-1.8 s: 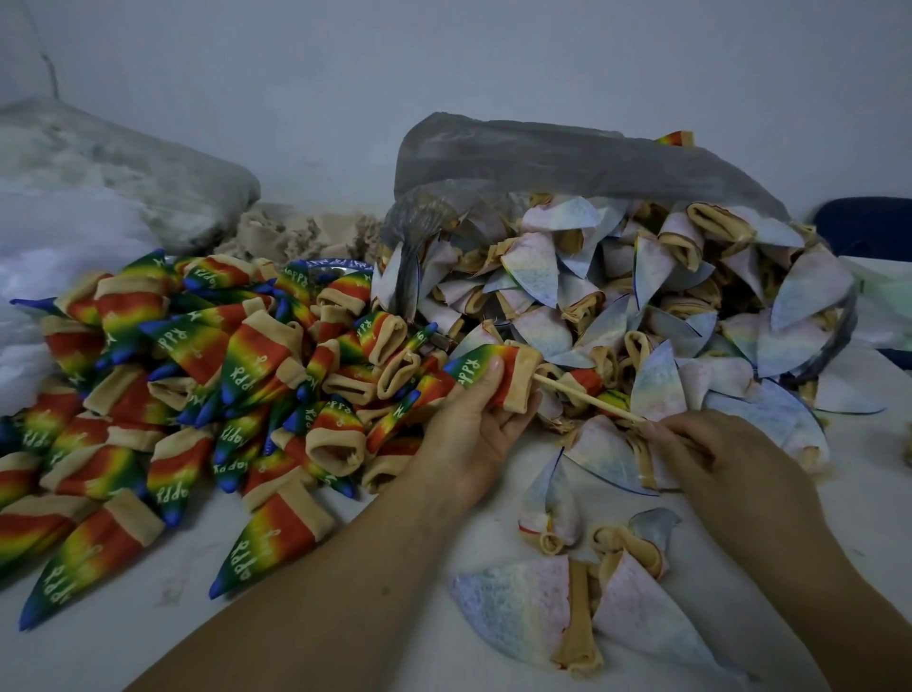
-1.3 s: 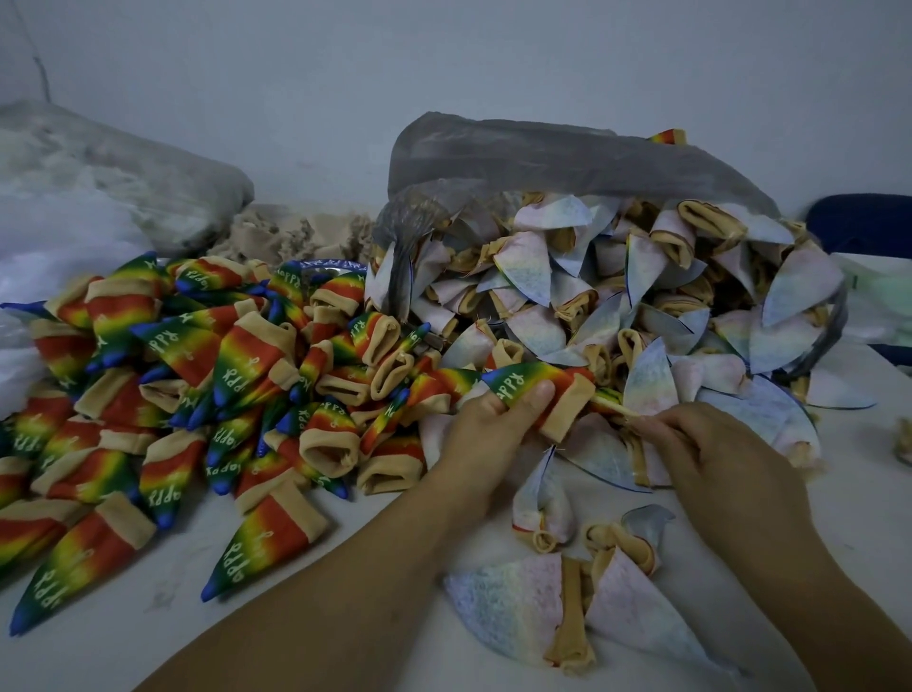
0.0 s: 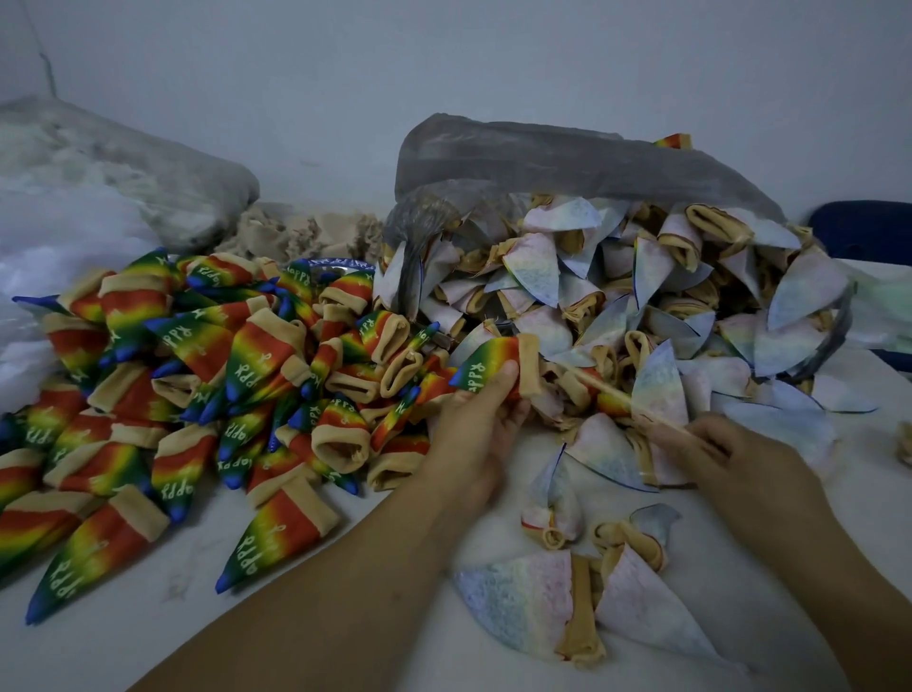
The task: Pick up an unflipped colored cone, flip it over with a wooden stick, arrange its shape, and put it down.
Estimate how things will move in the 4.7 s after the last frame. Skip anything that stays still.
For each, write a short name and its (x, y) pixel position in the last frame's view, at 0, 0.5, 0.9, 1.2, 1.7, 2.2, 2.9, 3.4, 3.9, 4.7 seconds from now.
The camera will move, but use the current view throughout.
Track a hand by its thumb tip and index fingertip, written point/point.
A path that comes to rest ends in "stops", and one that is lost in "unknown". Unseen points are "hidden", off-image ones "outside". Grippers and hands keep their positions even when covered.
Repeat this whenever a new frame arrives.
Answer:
wooden stick: (641, 410) (628, 378) (603, 381) (636, 369) (645, 363) (664, 359) (636, 383) (672, 364) (675, 364) (678, 346)
rainbow fabric cone with tan cuff: (499, 365) (591, 419) (588, 436) (605, 439) (609, 428) (374, 274) (345, 278) stops
rainbow fabric cone with tan cuff and pale reverse: (454, 439) (454, 439) (454, 439) (454, 439) (454, 439) hidden hidden hidden (560, 445) (551, 403)
left hand: (520, 369)/(527, 365) (596, 427)/(609, 421) (581, 397)/(604, 419) (572, 383)/(595, 420) (590, 421)/(609, 418) (434, 322)/(482, 315) (554, 409)/(574, 381) (552, 420)/(560, 372) (567, 439)/(564, 373) (536, 370)/(540, 336)
right hand: (653, 429)/(681, 467) (613, 423)/(616, 429) (616, 424)/(610, 434) (626, 416)/(624, 433) (632, 421)/(630, 422) (663, 405)/(645, 396) (629, 427)/(640, 452) (669, 414)/(676, 396) (668, 418)/(678, 440) (670, 392)/(669, 421)

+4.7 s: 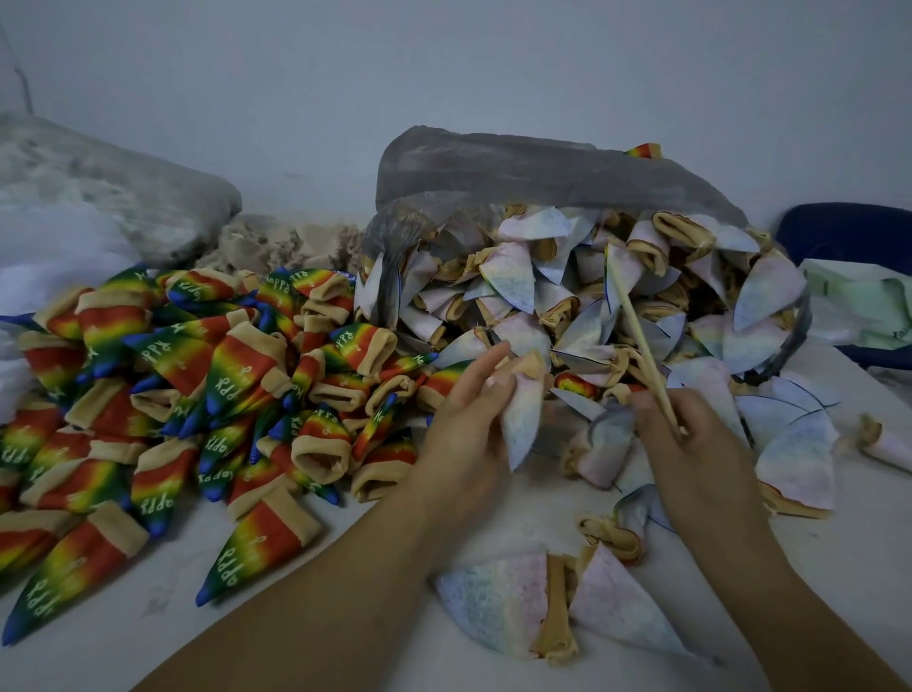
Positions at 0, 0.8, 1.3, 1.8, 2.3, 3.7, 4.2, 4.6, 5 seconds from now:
wooden stick: (643, 348) (620, 358) (597, 362) (600, 360) (655, 335) (638, 345) (605, 368) (658, 337) (710, 325)
rainbow fabric cone with tan cuff and pale reverse: (522, 407) (573, 397) (571, 421) (574, 411) (603, 400) (580, 412) (573, 408) (581, 415) (590, 419)
left hand: (511, 375)/(514, 342) (545, 389)/(541, 385) (554, 386)/(558, 360) (568, 395)/(580, 384) (584, 382)/(579, 369) (601, 426)/(608, 370) (587, 410)/(574, 348) (590, 413)/(586, 363) (580, 399)/(600, 384)
right hand: (637, 392)/(637, 420) (608, 404)/(602, 404) (583, 423)/(579, 404) (595, 409)/(580, 408) (645, 388)/(635, 402) (619, 395)/(604, 392) (589, 416)/(586, 417) (599, 411)/(610, 418) (619, 394)/(628, 405)

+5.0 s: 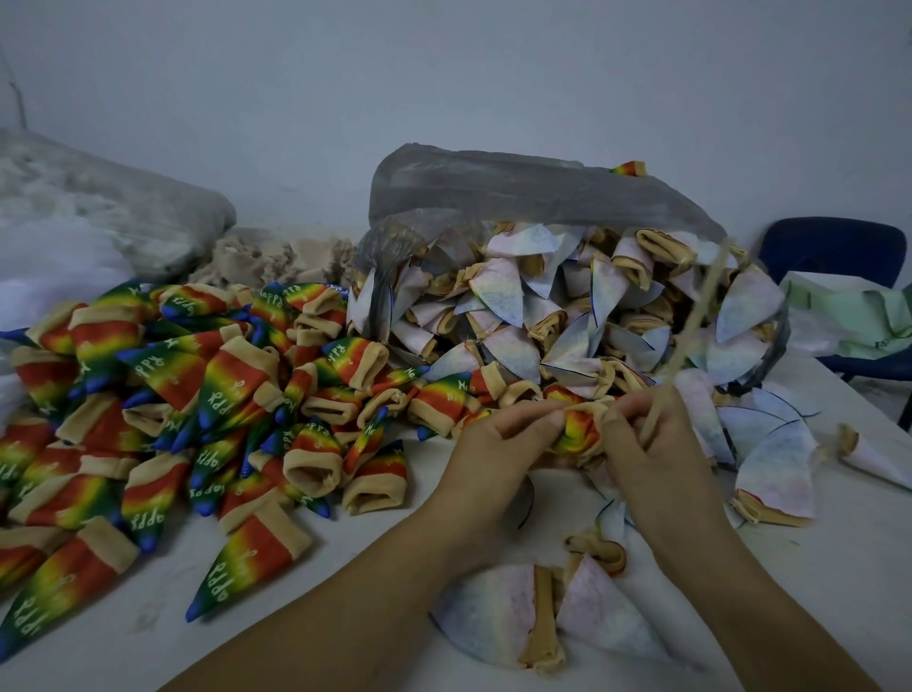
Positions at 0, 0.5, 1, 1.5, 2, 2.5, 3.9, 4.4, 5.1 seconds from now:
wooden stick: (687, 340) (644, 354) (615, 371) (721, 340) (579, 402) (538, 441) (535, 442) (527, 448) (523, 447)
rainbow fabric cone with tan cuff and pale reverse: (576, 431) (583, 449) (582, 451) (595, 439) (468, 402) (464, 411) (481, 416) (478, 424) (500, 422)
left hand: (565, 411)/(584, 397) (564, 418)/(579, 423) (569, 424)/(592, 418) (587, 408)/(575, 350) (471, 369)/(490, 376) (459, 361)/(476, 384) (479, 373)/(498, 397) (491, 375)/(482, 430) (505, 375)/(503, 447)
right hand: (603, 406)/(611, 417) (599, 405)/(595, 406) (592, 412)/(580, 402) (621, 396)/(606, 399) (579, 428)/(570, 440) (575, 454)/(608, 487) (552, 445)/(547, 455) (548, 458)/(530, 470) (525, 453)/(521, 475)

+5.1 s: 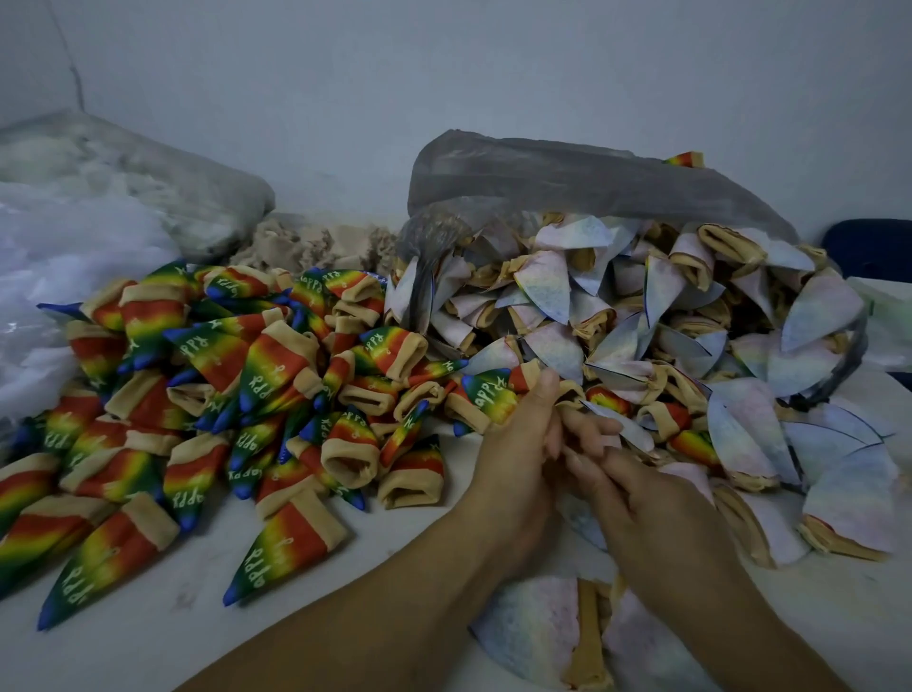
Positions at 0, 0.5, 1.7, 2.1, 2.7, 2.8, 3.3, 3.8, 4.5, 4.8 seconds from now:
wooden stick: (570, 452) (612, 434) (608, 426) (597, 434) (615, 431) (608, 428) (662, 340) (701, 333) (741, 331) (703, 335)
rainbow fabric cone with tan cuff and pale reverse: (549, 425) (532, 425) (516, 389) (519, 389) (530, 391) (524, 388) (549, 399) (588, 429) (615, 416) (593, 428)
left hand: (556, 375)/(552, 452) (548, 381)/(569, 404) (492, 354)/(544, 412) (509, 354)/(538, 423) (540, 364)/(552, 434) (535, 371)/(543, 437) (558, 375)/(581, 421) (594, 405)/(587, 452) (597, 410)/(606, 419) (578, 387)/(599, 390)
right hand: (573, 459)/(567, 482) (653, 446)/(645, 454) (643, 458)/(656, 486) (630, 466)/(625, 490) (633, 438)/(618, 445) (632, 440)/(612, 453) (646, 425)/(639, 439) (634, 437)/(607, 438) (632, 420)/(624, 431) (633, 432)/(621, 449)

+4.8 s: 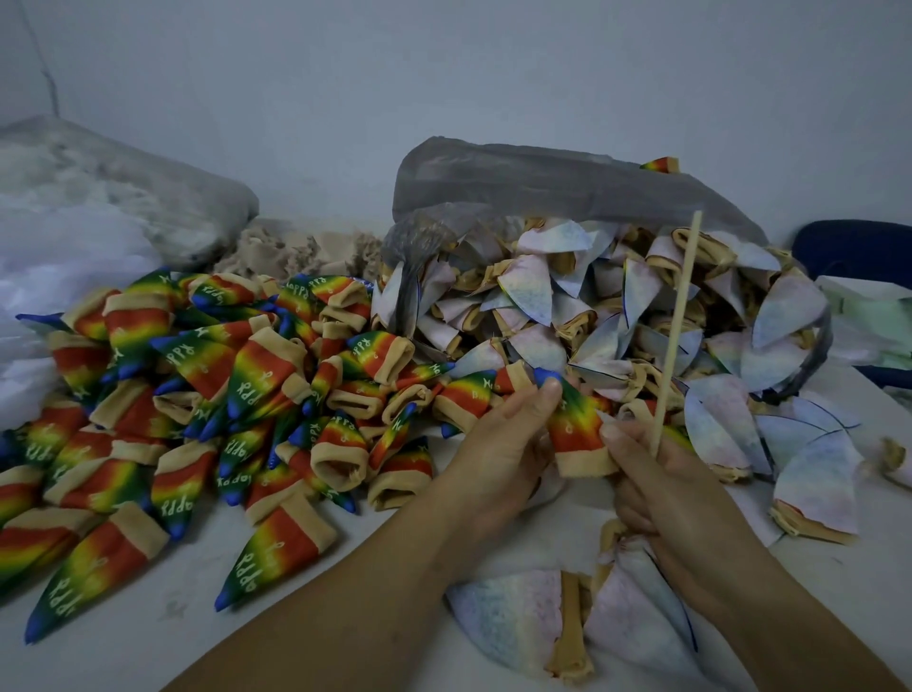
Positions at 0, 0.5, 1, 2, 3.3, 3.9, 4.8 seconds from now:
wooden stick: (675, 334) (574, 393) (599, 419) (601, 421) (629, 407) (645, 373) (653, 361)
rainbow fabric cone with tan cuff and pale reverse: (576, 425) (461, 379) (507, 385) (530, 377) (500, 373) (581, 414) (577, 421)
left hand: (560, 386)/(580, 388) (447, 361)/(471, 366) (484, 360)/(504, 369) (517, 371)/(531, 401) (496, 380)/(501, 383) (569, 427)/(584, 416) (582, 422)/(600, 414)
right hand: (613, 427)/(602, 444) (660, 432)/(648, 466) (658, 445)/(642, 446) (626, 441)/(623, 464) (643, 438)/(650, 472) (623, 426)/(613, 398) (603, 430)/(610, 414)

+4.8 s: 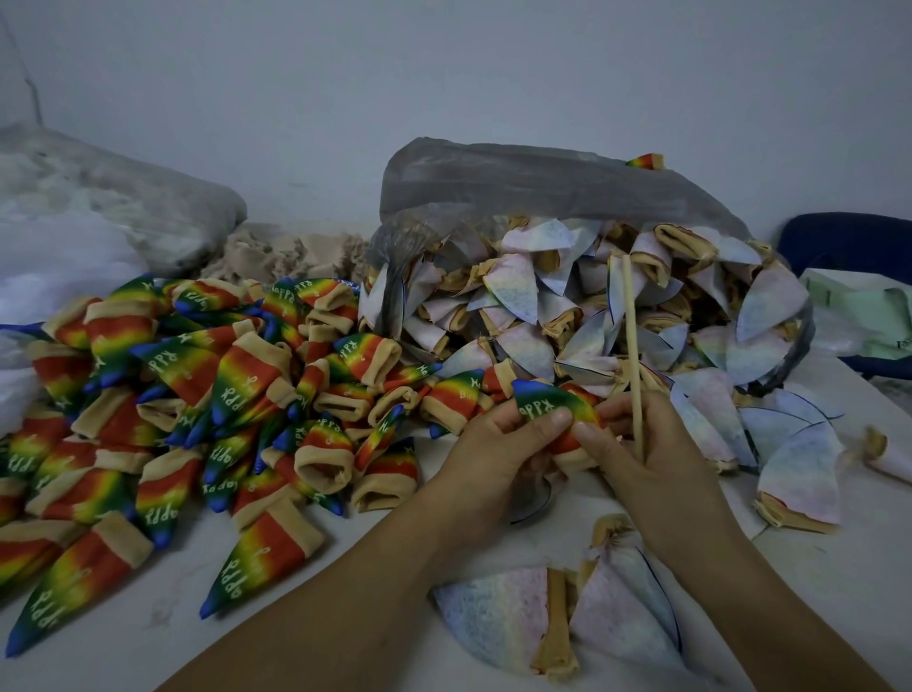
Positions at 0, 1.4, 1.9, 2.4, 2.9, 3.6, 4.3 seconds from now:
wooden stick: (633, 357) (548, 421) (581, 427) (581, 417) (580, 417) (645, 372) (581, 404)
rainbow fabric cone with tan cuff and pale reverse: (560, 418) (457, 387) (511, 396) (507, 396) (499, 401) (533, 412) (556, 439)
left hand: (566, 420)/(583, 410) (473, 368)/(483, 381) (535, 393)/(546, 403) (526, 384)/(547, 401) (518, 394)/(530, 406) (556, 408)/(563, 410) (548, 400)/(570, 404)
right hand: (585, 426)/(593, 410) (593, 451)/(602, 471) (603, 430)/(606, 460) (604, 439)/(594, 448) (605, 439)/(592, 451) (622, 406)/(625, 433) (585, 440)/(596, 459)

